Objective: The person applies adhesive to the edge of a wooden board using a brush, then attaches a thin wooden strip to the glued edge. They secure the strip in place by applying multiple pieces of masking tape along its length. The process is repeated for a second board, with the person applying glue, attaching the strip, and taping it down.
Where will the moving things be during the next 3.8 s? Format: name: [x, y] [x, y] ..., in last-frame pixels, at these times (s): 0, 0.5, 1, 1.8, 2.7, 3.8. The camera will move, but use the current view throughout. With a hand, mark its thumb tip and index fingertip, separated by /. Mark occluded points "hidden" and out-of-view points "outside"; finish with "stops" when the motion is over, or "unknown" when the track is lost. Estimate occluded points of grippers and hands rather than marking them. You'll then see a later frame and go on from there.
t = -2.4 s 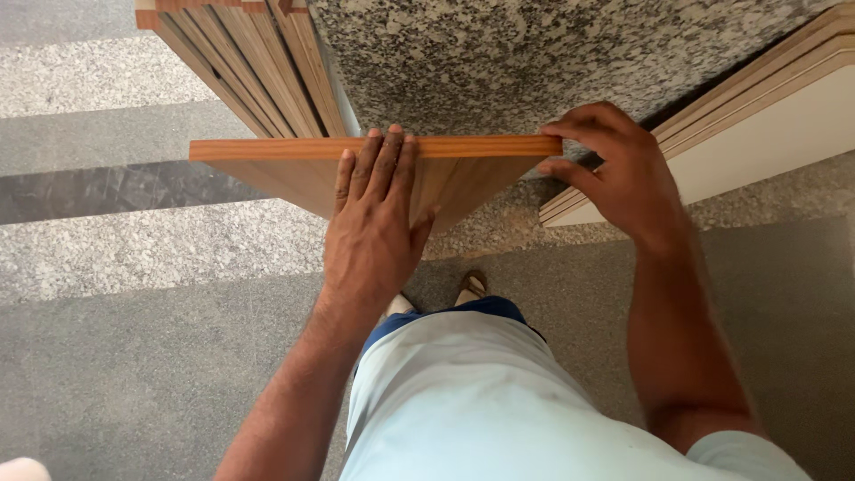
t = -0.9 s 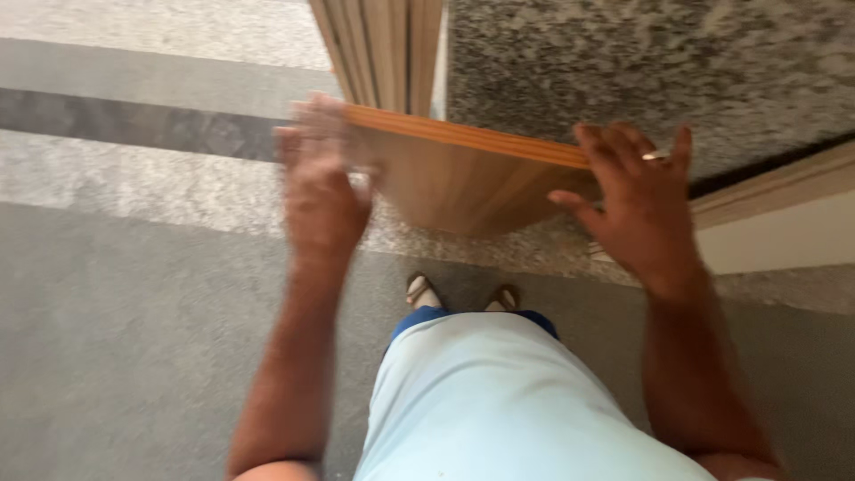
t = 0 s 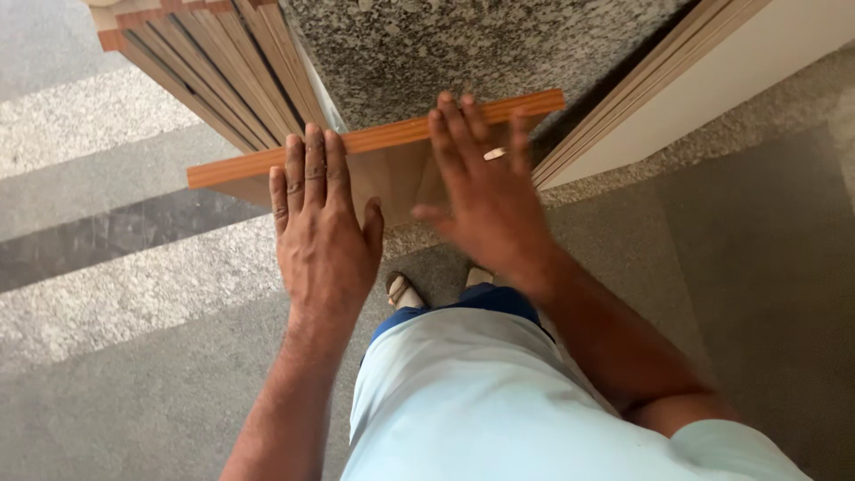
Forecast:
wooden board: [394, 180] [402, 171] [412, 170] [385, 168] [391, 176] [381, 180]
thin orange wooden strip: [378, 138] [373, 134] [378, 132] [397, 121] [385, 132] [380, 135]
left hand: [371, 199]/[324, 134] [378, 199]/[327, 132] [377, 201]/[335, 128] [299, 176]/[229, 142] [206, 153]/[204, 176] [203, 155]/[204, 172]
right hand: [424, 209]/[451, 103] [503, 134]/[584, 67] [506, 96]/[517, 81] [520, 83]/[525, 82] [558, 90]/[559, 98] [531, 124]/[534, 96]

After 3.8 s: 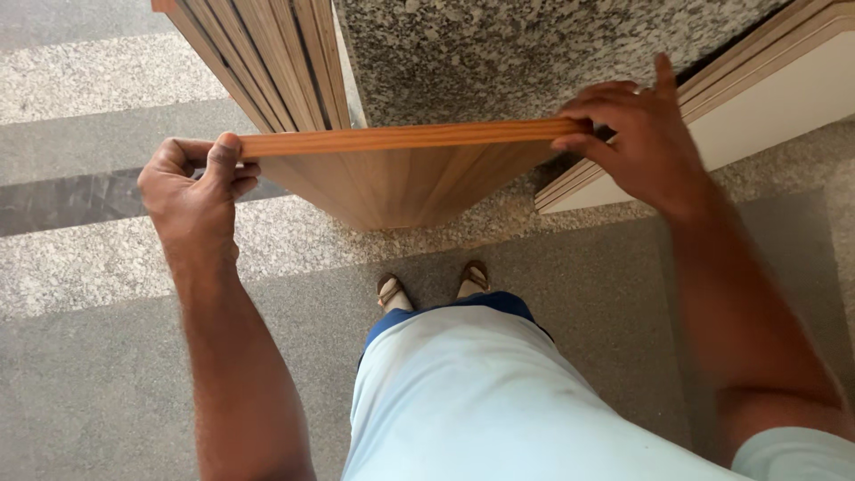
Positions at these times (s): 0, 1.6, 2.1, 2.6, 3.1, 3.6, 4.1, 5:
wooden board: [401, 180] [385, 183] [397, 178] [407, 181] [372, 191] [372, 191] [372, 191] [379, 202]
thin orange wooden strip: [407, 136] [419, 132] [401, 136] [406, 140] [392, 157] [392, 157] [392, 157] [416, 150]
masking tape roll: hidden hidden [245, 207] [258, 219] [250, 211] [244, 211] [243, 207] [275, 206]
right hand: [555, 147]/[561, 121] [322, 141]/[326, 133] [284, 198]/[279, 173] [279, 167]/[293, 162] [260, 130]/[276, 123] [262, 127]/[282, 122] [261, 122]/[281, 119] [274, 161]/[303, 150]

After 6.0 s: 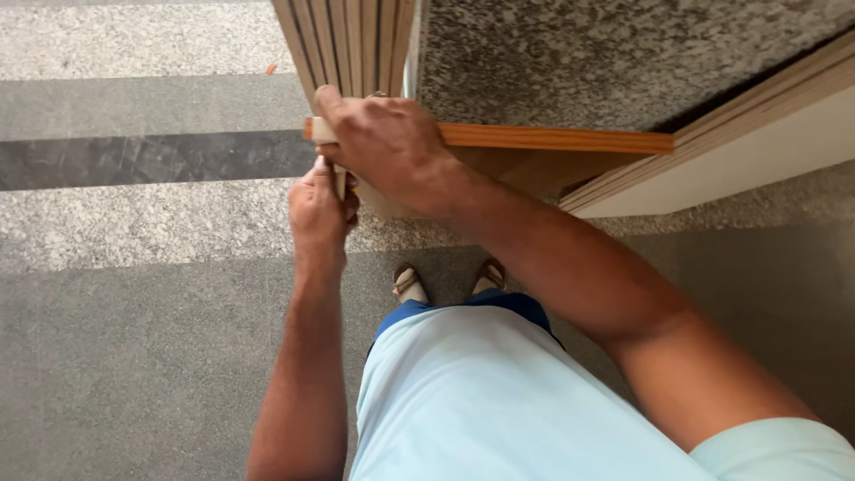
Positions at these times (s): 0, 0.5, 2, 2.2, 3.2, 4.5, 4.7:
wooden board: [488, 171] [495, 177] [465, 172] [460, 171] [459, 172] [475, 165] [472, 162]
thin orange wooden strip: [488, 136] [489, 142] [483, 138] [477, 135] [493, 110] [487, 135] [474, 121]
masking tape roll: [339, 176] [386, 226] [384, 188] [384, 183] [407, 192] [426, 181] [428, 178]
left hand: [325, 151]/[351, 179] [398, 219]/[408, 211] [375, 150]/[395, 187] [375, 152]/[395, 184] [427, 201]/[428, 188] [425, 151]/[438, 185] [425, 148]/[439, 183]
right hand: [325, 135]/[342, 107] [345, 146]/[328, 100] [356, 125]/[357, 126] [367, 126]/[376, 129] [402, 157]/[388, 79] [415, 125]/[410, 121] [418, 112]/[424, 123]

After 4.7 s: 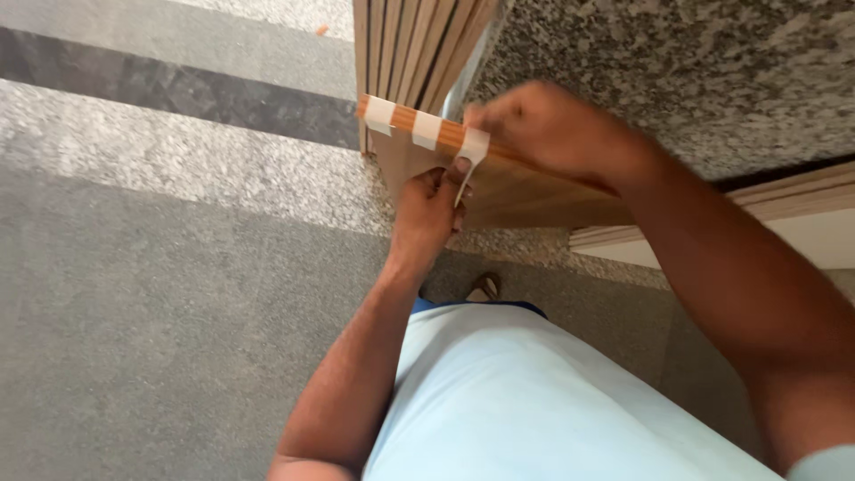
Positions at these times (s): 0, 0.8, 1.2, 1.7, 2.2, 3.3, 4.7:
wooden board: [508, 194] [496, 167] [496, 167] [496, 167] [492, 175] [501, 174] [490, 176]
thin orange wooden strip: [521, 155] [563, 146] [563, 146] [563, 146] [542, 154] [553, 138] [519, 150]
masking tape roll: [456, 194] [488, 207] [499, 191] [499, 200] [495, 197] [505, 235] [532, 209]
left hand: [461, 163]/[466, 200] [502, 219]/[514, 212] [518, 191]/[516, 218] [506, 178]/[511, 212] [499, 170]/[501, 208] [509, 219]/[515, 239] [543, 180]/[544, 218]
right hand: [465, 128]/[467, 138] [491, 168]/[496, 102] [541, 116]/[546, 121] [508, 128]/[523, 138] [509, 148]/[513, 149] [529, 157]/[545, 135] [542, 135]/[553, 146]

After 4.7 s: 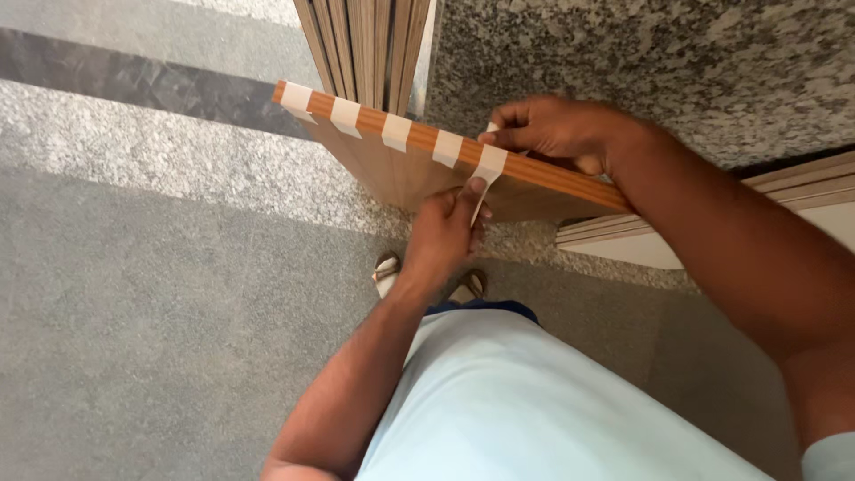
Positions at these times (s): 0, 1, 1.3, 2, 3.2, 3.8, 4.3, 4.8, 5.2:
wooden board: [427, 176] [426, 173] [432, 179] [444, 191] [433, 191] [445, 192] stops
masking tape roll: [470, 210] [472, 209] [500, 258] [515, 219] [511, 228] [534, 247] [549, 230] [550, 232] [543, 242]
left hand: [478, 181]/[484, 219] [466, 184]/[483, 212] [508, 249]/[518, 256] [525, 215]/[528, 245] [513, 197]/[524, 228] [548, 263]/[556, 261] [563, 238]/[567, 260] [554, 240]/[566, 256] [549, 220]/[559, 249]
right hand: [481, 135]/[497, 146] [472, 181]/[508, 150] [477, 183]/[503, 139] [545, 132]/[548, 138] [514, 200]/[542, 178] [540, 228]/[549, 156] [590, 149]/[587, 152] [575, 155]/[589, 155] [566, 162]/[554, 167]

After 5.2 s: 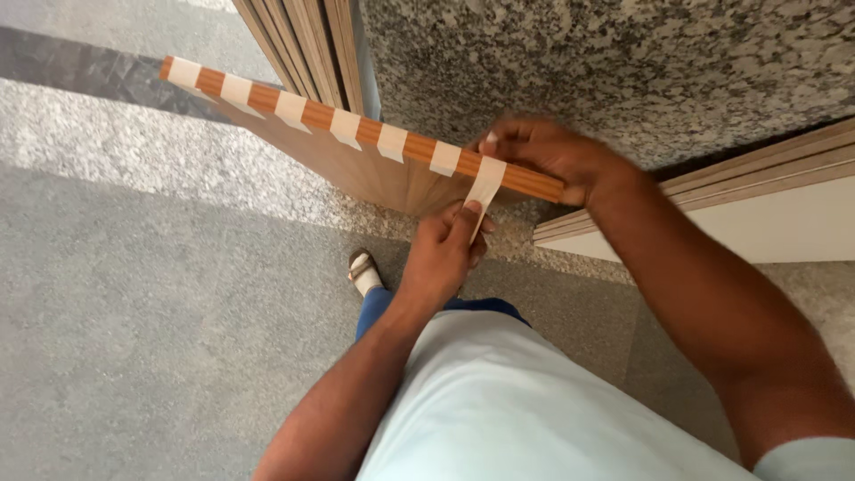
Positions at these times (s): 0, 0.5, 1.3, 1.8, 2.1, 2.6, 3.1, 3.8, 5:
masking tape roll: [470, 224] [470, 218] [489, 258] [523, 256] [497, 235] [494, 223] [495, 223] [493, 225] [462, 237]
left hand: [474, 201]/[488, 232] [477, 188]/[483, 226] [483, 244]/[497, 236] [532, 289]/[525, 298] [514, 236]/[514, 266] [499, 210]/[505, 242] [501, 195]/[503, 234] [501, 195]/[502, 235] [477, 238]/[471, 251]
right hand: [488, 140]/[482, 148] [488, 164]/[485, 158] [467, 190]/[498, 160] [530, 246]/[544, 233] [521, 140]/[531, 148] [498, 152]/[492, 163] [527, 185]/[514, 157] [505, 198]/[526, 176] [505, 174]/[493, 163]

